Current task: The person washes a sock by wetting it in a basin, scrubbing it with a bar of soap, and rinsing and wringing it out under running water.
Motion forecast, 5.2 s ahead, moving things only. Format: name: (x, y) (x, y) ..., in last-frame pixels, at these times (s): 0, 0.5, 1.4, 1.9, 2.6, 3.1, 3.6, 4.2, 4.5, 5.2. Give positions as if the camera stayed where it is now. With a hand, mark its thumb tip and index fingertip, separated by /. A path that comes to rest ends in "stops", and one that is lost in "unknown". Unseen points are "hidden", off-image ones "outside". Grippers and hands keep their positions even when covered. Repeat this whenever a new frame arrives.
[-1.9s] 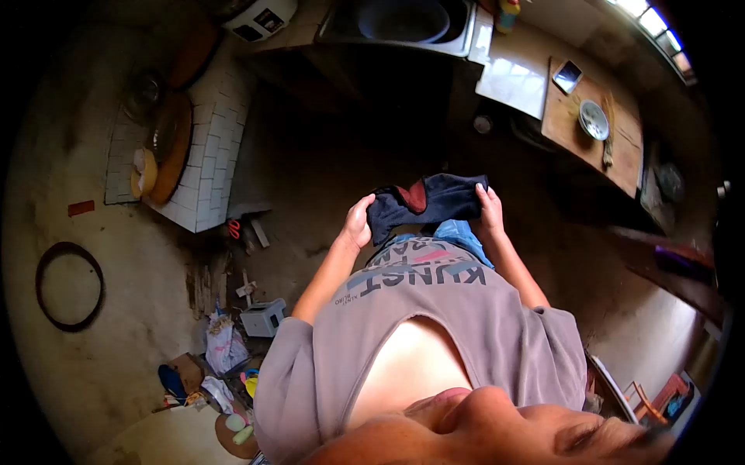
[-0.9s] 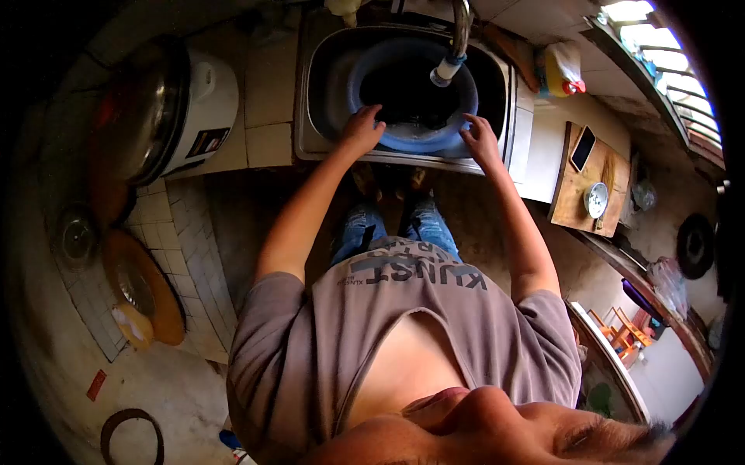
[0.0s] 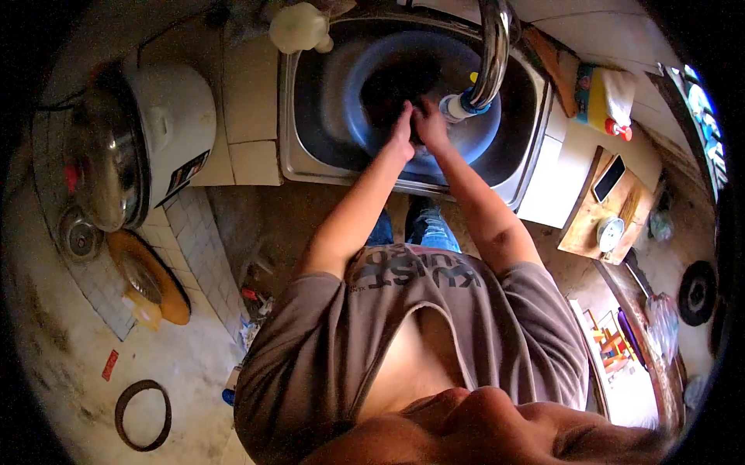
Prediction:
dark navy sock with red patch: (403, 88) (404, 104) (409, 110) (415, 110) (415, 110) (415, 110) (415, 110) (415, 110) (409, 109) (400, 117)
left hand: (409, 102)/(421, 110) (406, 105)/(414, 100) (392, 140)/(379, 120) (369, 282)/(365, 271) (455, 354)/(448, 350) (428, 345)/(422, 340) (401, 293)/(395, 281) (402, 167)/(403, 153) (403, 114)/(407, 118) (393, 111)/(399, 105)
right hand: (415, 110)/(420, 99) (420, 91)/(423, 92) (444, 128)/(447, 110) (392, 255)/(384, 246) (442, 350)/(438, 347) (430, 343)/(424, 337) (419, 248)/(410, 241) (453, 114)/(454, 104) (439, 100)/(450, 90) (412, 96)/(420, 95)

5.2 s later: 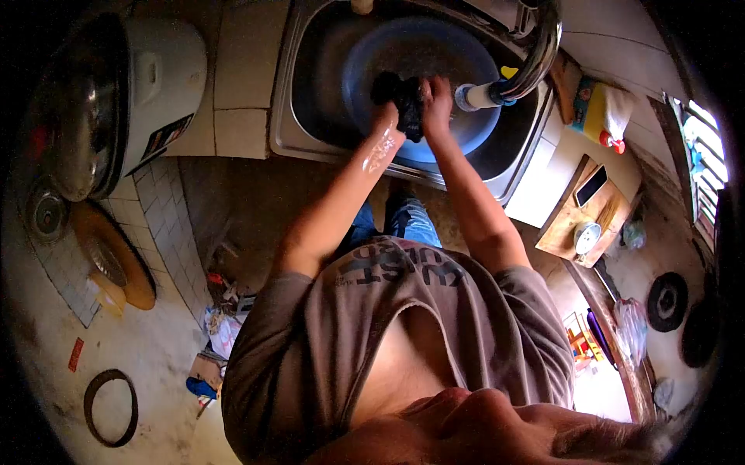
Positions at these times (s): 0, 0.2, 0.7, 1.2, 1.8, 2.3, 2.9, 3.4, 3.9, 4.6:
dark navy sock with red patch: (403, 100) (387, 95) (413, 90) (390, 92) (410, 84) (388, 86) (397, 79) (413, 79) (391, 89) (411, 88)
left hand: (395, 93)/(401, 89) (382, 88)/(400, 89) (387, 96)/(366, 81) (365, 76)/(393, 78) (380, 80)/(358, 73) (379, 74)/(404, 86) (391, 87)/(401, 89) (387, 86)/(372, 79) (385, 82)/(404, 84) (416, 75)/(407, 72)
right hand: (419, 81)/(426, 81) (378, 116)/(387, 112) (464, 92)/(478, 77) (375, 120)/(381, 107) (458, 81)/(462, 74) (390, 114)/(395, 100) (390, 103)/(398, 102) (448, 88)/(464, 81) (376, 124)/(386, 118) (428, 91)/(431, 90)

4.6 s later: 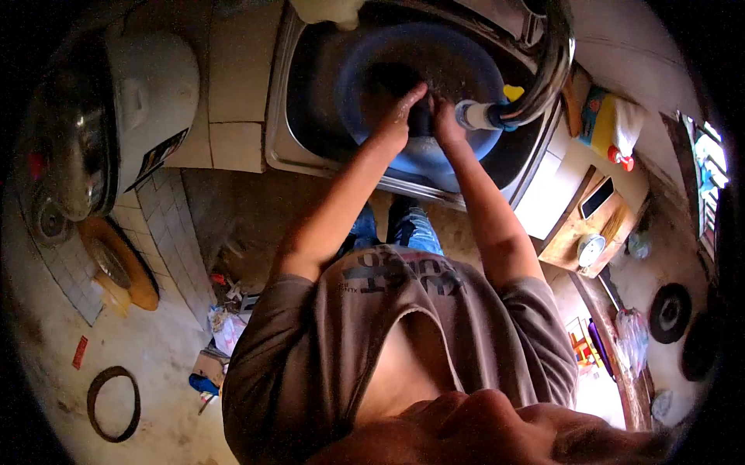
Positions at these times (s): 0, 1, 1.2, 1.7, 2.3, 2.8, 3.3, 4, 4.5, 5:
dark navy sock with red patch: (411, 99) (411, 97) (388, 98) (410, 93) (406, 104) (404, 117) (419, 87) (402, 103) (396, 94) (420, 95)
left hand: (415, 88)/(407, 83) (392, 74)/(406, 74) (381, 75)/(397, 81) (386, 82)/(376, 52) (391, 92)/(386, 95) (386, 115)/(379, 82) (387, 75)/(379, 56) (393, 90)/(419, 98) (394, 87)/(405, 96) (389, 93)/(388, 89)
right hand: (429, 101)/(433, 99) (414, 76)/(424, 69) (377, 125)/(386, 111) (461, 105)/(459, 100) (417, 105)/(418, 96) (443, 124)/(437, 110) (473, 98)/(477, 85) (378, 146)/(386, 139) (390, 122)/(395, 119) (441, 103)/(461, 83)

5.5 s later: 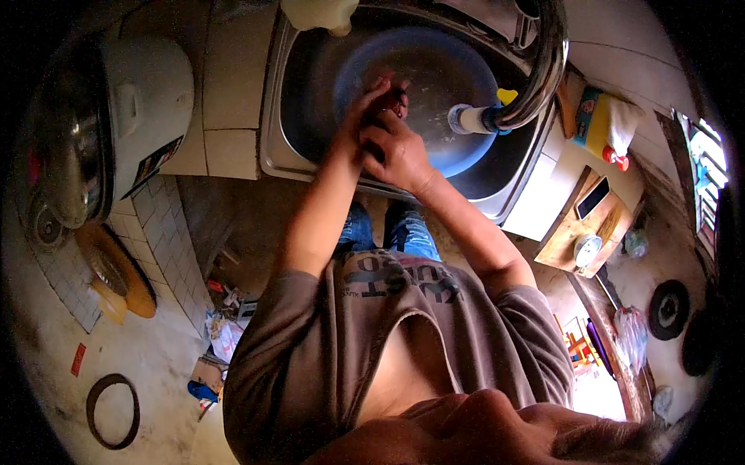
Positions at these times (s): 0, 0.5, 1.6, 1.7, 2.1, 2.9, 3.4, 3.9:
dark navy sock with red patch: (385, 107) (412, 116) (391, 107) (380, 107) (410, 97) (403, 112) (410, 127) (418, 95)
left hand: (382, 81)/(398, 87) (381, 83)/(390, 89) (386, 90)/(394, 104) (376, 91)/(386, 102) (366, 85)/(364, 81) (392, 107)/(396, 105) (404, 121)/(409, 98) (389, 115)/(390, 84)
right hand: (370, 150)/(366, 136) (428, 104)/(437, 88) (363, 146)/(366, 134) (364, 139)/(367, 130) (442, 104)/(441, 96) (424, 104)/(427, 98) (430, 103)/(419, 100) (447, 104)/(453, 81)

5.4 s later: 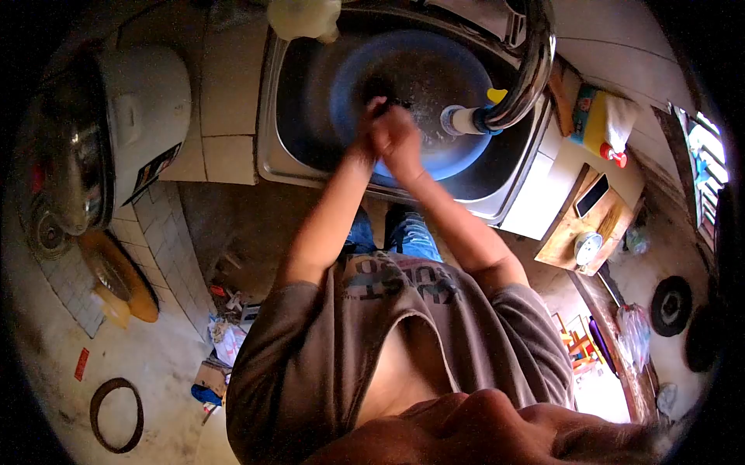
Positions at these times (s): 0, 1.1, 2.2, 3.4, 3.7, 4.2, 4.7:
dark navy sock with red patch: (380, 98) (379, 113) (398, 98) (407, 109) (410, 105) (392, 98) (394, 103)
left hand: (383, 108)/(396, 104) (380, 89)/(390, 90) (375, 101)/(367, 88) (392, 113)/(396, 88) (387, 108)/(390, 88) (377, 78)/(400, 85) (372, 90)/(379, 86)
right hand: (377, 124)/(382, 122) (359, 156)/(359, 145) (418, 121)/(416, 108) (434, 112)/(431, 89) (435, 116)/(428, 87) (376, 136)/(381, 119) (416, 86)/(420, 83)

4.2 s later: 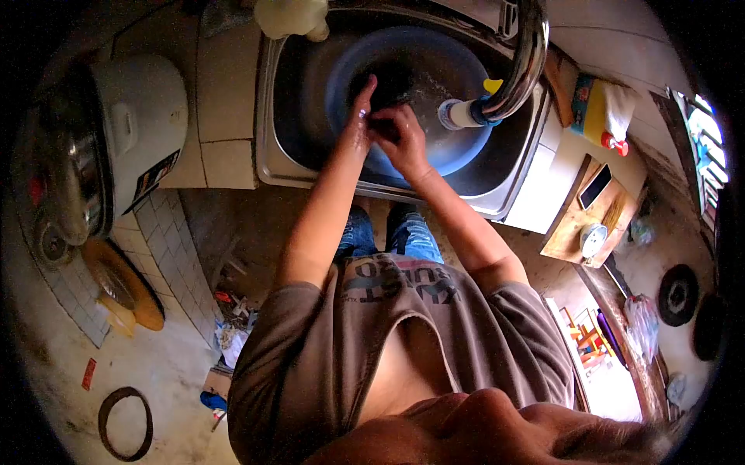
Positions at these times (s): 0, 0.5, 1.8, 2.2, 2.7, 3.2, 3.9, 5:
dark navy sock with red patch: (389, 95) (391, 101) (399, 90) (383, 90) (380, 105) (402, 100) (423, 154) (394, 94)
left hand: (373, 76)/(396, 82) (369, 89)/(375, 84) (383, 87)/(372, 80) (382, 86)/(385, 85) (378, 99)/(394, 104) (359, 89)/(359, 95) (429, 167)/(439, 145) (397, 107)/(372, 94)
right hand: (375, 134)/(379, 117) (412, 83)/(416, 80) (441, 107)/(450, 90) (390, 117)/(389, 89) (371, 155)/(365, 141) (443, 102)/(444, 95) (435, 104)/(428, 90) (405, 115)/(425, 90)

